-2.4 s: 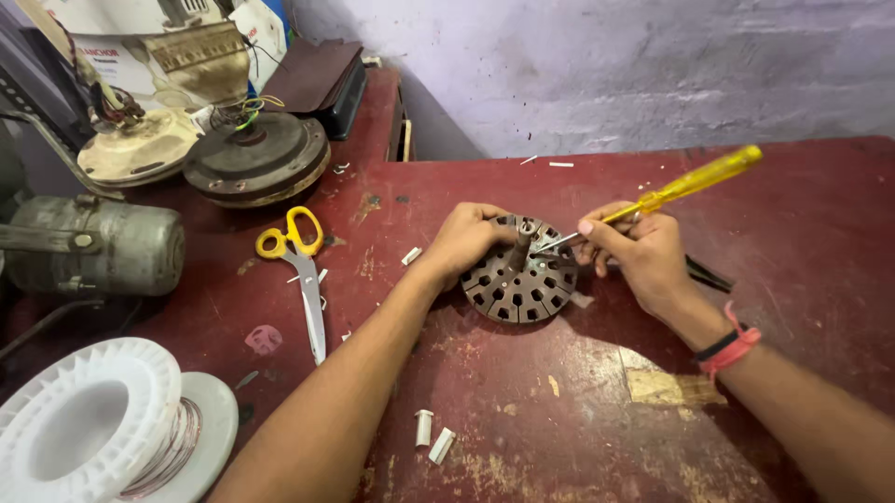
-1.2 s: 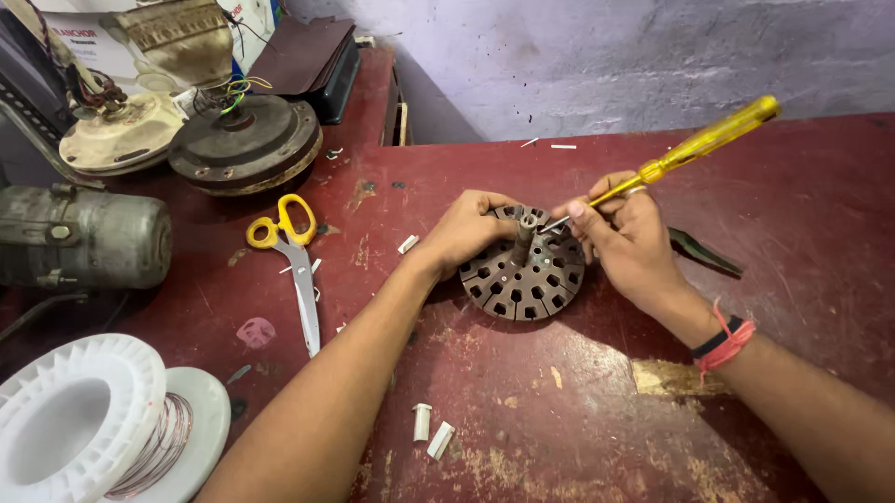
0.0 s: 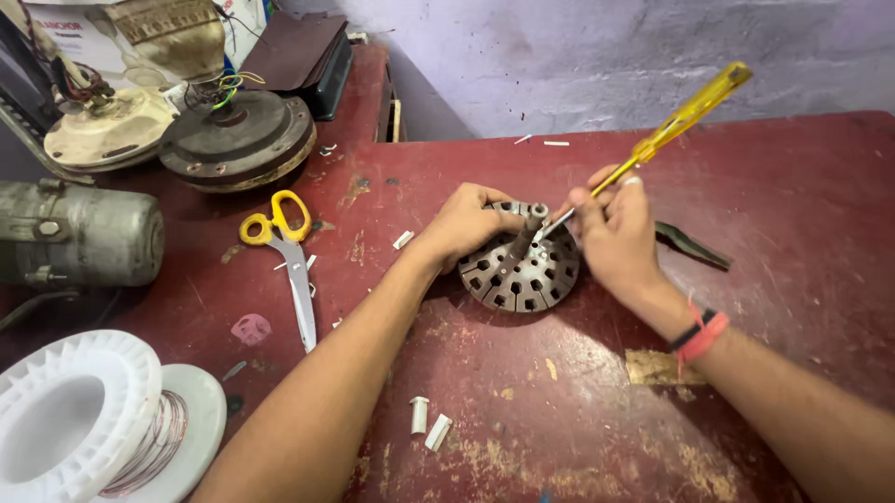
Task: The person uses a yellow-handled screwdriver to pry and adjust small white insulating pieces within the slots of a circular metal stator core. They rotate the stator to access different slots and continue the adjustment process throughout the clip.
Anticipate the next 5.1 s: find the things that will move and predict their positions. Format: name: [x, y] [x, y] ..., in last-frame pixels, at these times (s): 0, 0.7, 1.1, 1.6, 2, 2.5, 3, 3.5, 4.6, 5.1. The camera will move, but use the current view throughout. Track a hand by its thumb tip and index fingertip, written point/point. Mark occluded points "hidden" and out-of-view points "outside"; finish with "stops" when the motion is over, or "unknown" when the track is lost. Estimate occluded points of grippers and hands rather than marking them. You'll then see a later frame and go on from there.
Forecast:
yellow-handled screwdriver: [645, 151] [658, 137] [661, 141] [646, 139] [646, 134] [646, 145] [631, 225] [644, 298] [643, 309] [653, 312]
right hand: [580, 189]/[594, 182] [588, 183]/[601, 175] [590, 176]/[602, 171] [572, 203]/[588, 177] [572, 195]/[591, 172] [577, 201]/[594, 184] [553, 246]/[572, 236] [562, 255]/[565, 244] [563, 263]/[568, 259] [564, 262]/[568, 262]

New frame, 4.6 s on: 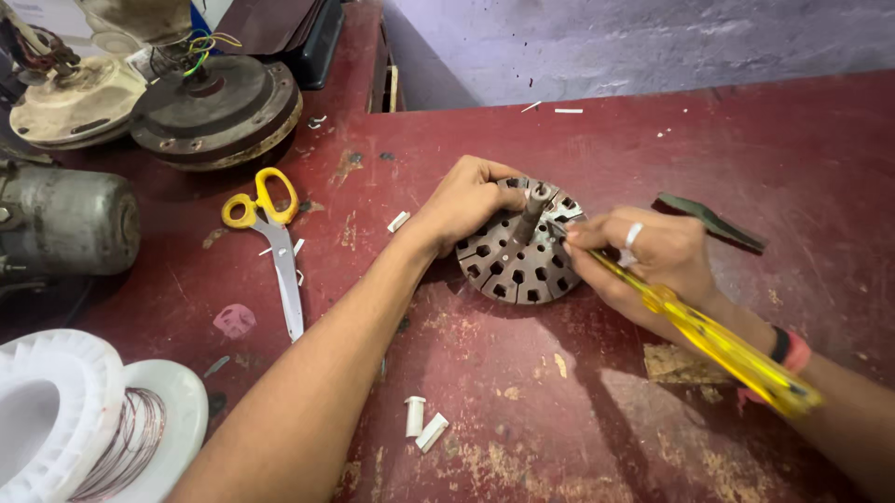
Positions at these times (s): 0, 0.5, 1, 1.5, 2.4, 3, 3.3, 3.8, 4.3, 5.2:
yellow-handled screwdriver: [660, 299] [671, 303] [665, 291] [678, 300] [684, 293] [679, 289] [681, 290] [657, 275] [679, 294] [653, 278]
right hand: [571, 247]/[576, 243] [572, 246]/[577, 246] [575, 246]/[581, 238] [572, 242]/[577, 236] [570, 240]/[571, 236] [566, 241]/[566, 233] [570, 246]/[573, 239] [575, 239]/[577, 231] [571, 241]/[573, 232] [557, 241]/[559, 232]

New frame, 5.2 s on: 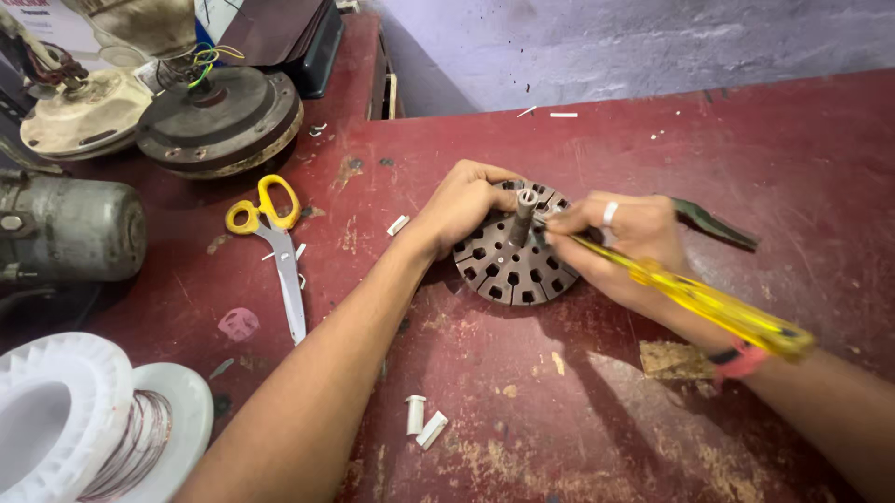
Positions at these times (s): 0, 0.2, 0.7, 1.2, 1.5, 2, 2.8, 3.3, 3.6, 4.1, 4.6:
yellow-handled screwdriver: [647, 272] [646, 273] [658, 277] [638, 276] [647, 282] [635, 282] [646, 278] [666, 276] [651, 259] [660, 264] [653, 266]

